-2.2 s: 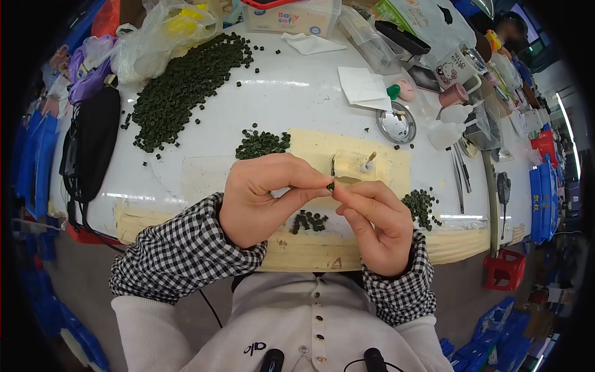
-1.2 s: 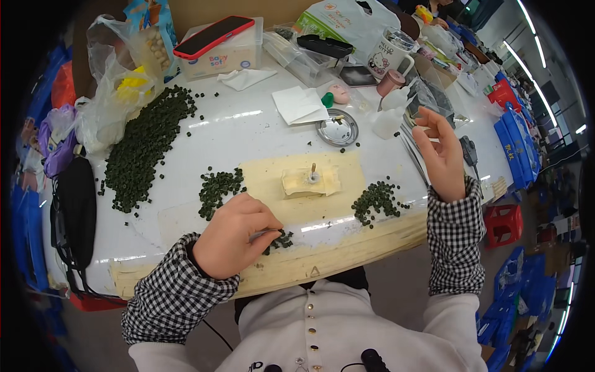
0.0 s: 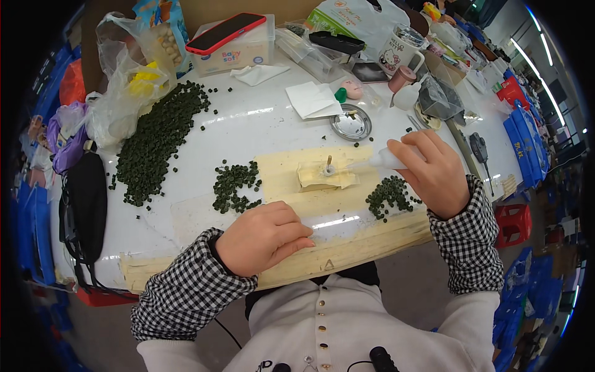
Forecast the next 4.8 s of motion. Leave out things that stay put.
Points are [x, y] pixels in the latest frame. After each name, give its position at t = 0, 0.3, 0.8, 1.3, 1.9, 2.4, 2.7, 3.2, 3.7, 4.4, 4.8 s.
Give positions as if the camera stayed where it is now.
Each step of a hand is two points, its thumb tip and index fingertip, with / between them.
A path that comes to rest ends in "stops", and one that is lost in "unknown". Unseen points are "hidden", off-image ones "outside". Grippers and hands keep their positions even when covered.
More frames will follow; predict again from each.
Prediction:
translucent white glue bottle: [393, 158] [389, 155] [389, 155] [389, 155] [403, 145] [397, 127] stops
small dark green plastic part: hidden hidden hidden hidden hidden hidden hidden [268, 176] [284, 186] [287, 193] [289, 194]
small dark green plastic cap: hidden hidden hidden hidden hidden hidden hidden hidden hidden [357, 207] [339, 207]
right hand: [403, 167]/[398, 146] [405, 159]/[397, 141] [408, 160]/[398, 140] [408, 159]/[399, 140] [404, 154]/[407, 132] [395, 128]/[401, 112] [414, 149]/[420, 134] [374, 216]/[372, 200] [371, 225]/[364, 204] [375, 217]/[367, 200] [373, 222]/[365, 208]

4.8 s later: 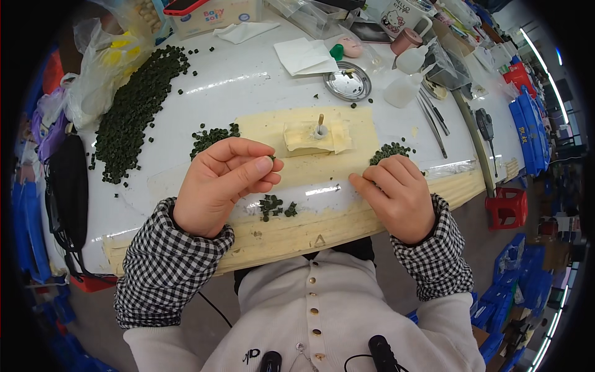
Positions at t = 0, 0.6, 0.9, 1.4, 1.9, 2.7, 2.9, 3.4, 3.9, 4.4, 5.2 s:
needle applicator with brown handle: [321, 120] [321, 120] [321, 120] [321, 120] [321, 120] [321, 120] [321, 120] [321, 120] [321, 120] [348, 120] [313, 154]
small dark green plastic part: [272, 159] [286, 178] [286, 173] [283, 169] [282, 169] [282, 167] [284, 168] [283, 167] [285, 167] [287, 168] [290, 170]
small dark green plastic cap: [332, 175] [292, 174] [293, 171] [286, 168] [284, 168] [286, 165] [286, 168] [286, 166] [288, 167] [290, 167] [293, 169]
left hand: [259, 161]/[266, 153] [275, 191]/[277, 175] [275, 186]/[278, 173] [270, 185]/[277, 168] [269, 180]/[276, 163] stops
right hand: [370, 193]/[362, 178] [300, 182]/[298, 171] [299, 181]/[294, 171] [297, 189]/[287, 171] [297, 193]/[285, 171] [298, 189]/[285, 164] [298, 189]/[285, 164] [298, 187]/[287, 164] [341, 133]/[342, 116] [348, 123]/[356, 110] [310, 147]/[309, 142]

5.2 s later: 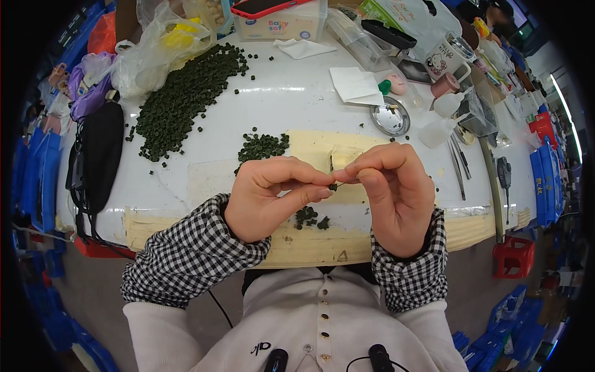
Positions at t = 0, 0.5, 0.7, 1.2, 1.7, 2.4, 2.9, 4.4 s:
needle applicator with brown handle: [361, 178] [370, 175] [386, 151] [367, 149] stops
small dark green plastic part: [333, 187] [332, 187] [331, 186] [327, 177] [328, 180] [324, 206] hidden hidden
small dark green plastic cap: [335, 187] [335, 187] [333, 186] [329, 177] [330, 179] [324, 207] hidden hidden
small dark green plastic cap: hidden hidden hidden hidden hidden hidden [385, 203] [340, 197]
left hand: [315, 193]/[325, 183] [315, 193]/[326, 182] [314, 192]/[325, 182] [313, 185]/[322, 174] [313, 187]/[323, 177] [311, 212]/[318, 204] [280, 157]/[281, 152] [314, 204]/[320, 189]
right hand: [360, 172]/[359, 167] [378, 167]/[377, 159] [393, 146]/[398, 146] [375, 164]/[379, 152] [341, 207]/[335, 180] [413, 210]/[415, 200] [392, 212]/[392, 200] [341, 209]/[338, 189]

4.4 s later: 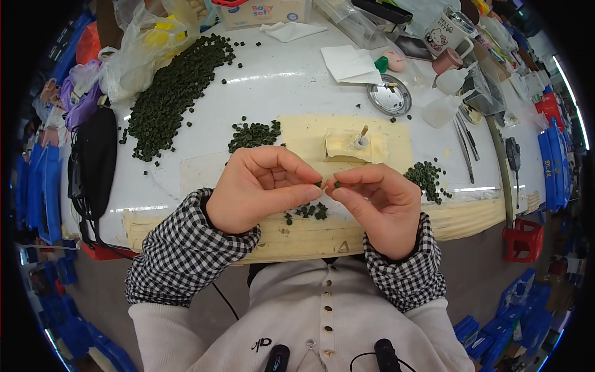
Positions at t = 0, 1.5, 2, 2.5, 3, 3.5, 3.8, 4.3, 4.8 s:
needle applicator with brown handle: [364, 131] [364, 131] [364, 131] [364, 131] [364, 131] [364, 131] [364, 131] [378, 166] [351, 173]
small dark green plastic cap: [337, 185] [324, 179] [323, 172] [322, 171] [321, 176] [322, 175] [323, 173] [326, 177] [326, 179]
left hand: [308, 194]/[313, 177] [306, 188]/[311, 175] [307, 186]/[314, 171] [305, 182]/[314, 169] [303, 186]/[314, 174] [302, 183]/[310, 171] [302, 181]/[312, 172] [305, 184]/[315, 172] [306, 186]/[316, 174]
right hand: [338, 198]/[334, 176] [333, 198]/[325, 171] [335, 197]/[325, 171] [334, 198]/[324, 171] [331, 202]/[322, 177] [348, 191]/[344, 164] [373, 135]/[380, 123] [377, 165]/[384, 151] [358, 168]/[351, 161]

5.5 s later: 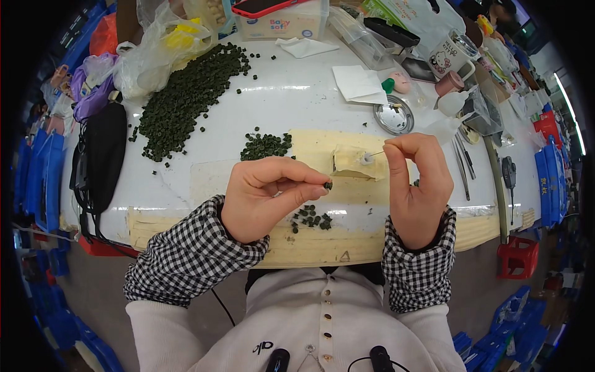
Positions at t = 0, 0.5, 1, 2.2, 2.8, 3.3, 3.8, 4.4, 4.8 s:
small dark green plastic part: [327, 185] [316, 167] [319, 174] [322, 189] [317, 212] hidden hidden hidden hidden
small dark green plastic cap: [330, 185] [318, 167] [321, 173] [324, 189] hidden hidden hidden hidden hidden
small dark green plastic part: hidden hidden hidden hidden hidden hidden hidden [314, 157] [325, 189]
small dark green plastic cap: hidden hidden hidden hidden hidden [373, 199] [376, 209] [376, 206] [345, 193]
left hand: [310, 192]/[320, 183] [305, 177]/[310, 164] [308, 183]/[316, 169] [309, 194]/[314, 186] [305, 216]/[310, 208] [279, 147]/[279, 141] [290, 160]/[288, 152] [303, 162]/[303, 154] [314, 193]/[320, 182]
right hand: [390, 147]/[397, 145] [376, 171]/[380, 154] [334, 202]/[322, 171] [399, 188]/[401, 172] [395, 209]/[396, 201] [382, 202]/[384, 196] [379, 213]/[374, 196] [378, 212]/[371, 192] [350, 198]/[339, 185]

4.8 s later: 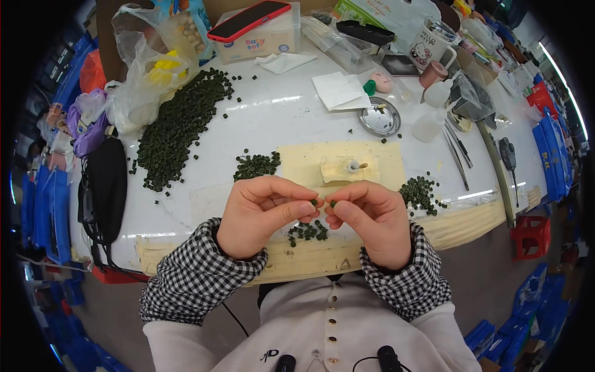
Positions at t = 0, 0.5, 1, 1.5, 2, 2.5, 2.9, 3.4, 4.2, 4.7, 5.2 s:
needle applicator with brown handle: [363, 166] [363, 166] [363, 166] [363, 166] [363, 166] [363, 166] [363, 166] [363, 166] [374, 191] [343, 200] [342, 199]
small dark green plastic part: [314, 202] [319, 206] [311, 191] [311, 189] [309, 186] [309, 195] [311, 195] [310, 194] [315, 199] [322, 204] [321, 203]
small dark green plastic cap: [333, 204] [323, 204] [313, 190] [314, 189] [312, 186] [312, 194] [314, 194] [313, 193] [318, 199] [323, 204] [322, 203]
left hand: [304, 207]/[309, 196] [307, 208]/[314, 202] [299, 190]/[305, 189] [302, 200]/[304, 182] [298, 199]/[301, 185] [299, 204]/[302, 192] [299, 205]/[304, 191] [298, 205]/[303, 192] [303, 210]/[308, 196] [307, 214]/[314, 203] [306, 212]/[312, 200]
right hand: [338, 208]/[327, 196] [328, 211]/[323, 196] [322, 217]/[312, 185] [325, 216]/[315, 184] [330, 214]/[316, 187] [332, 216]/[314, 195] [332, 218]/[315, 195] [358, 198]/[351, 176] [374, 189]/[380, 177] [336, 200]/[342, 190] [339, 196]/[345, 188]

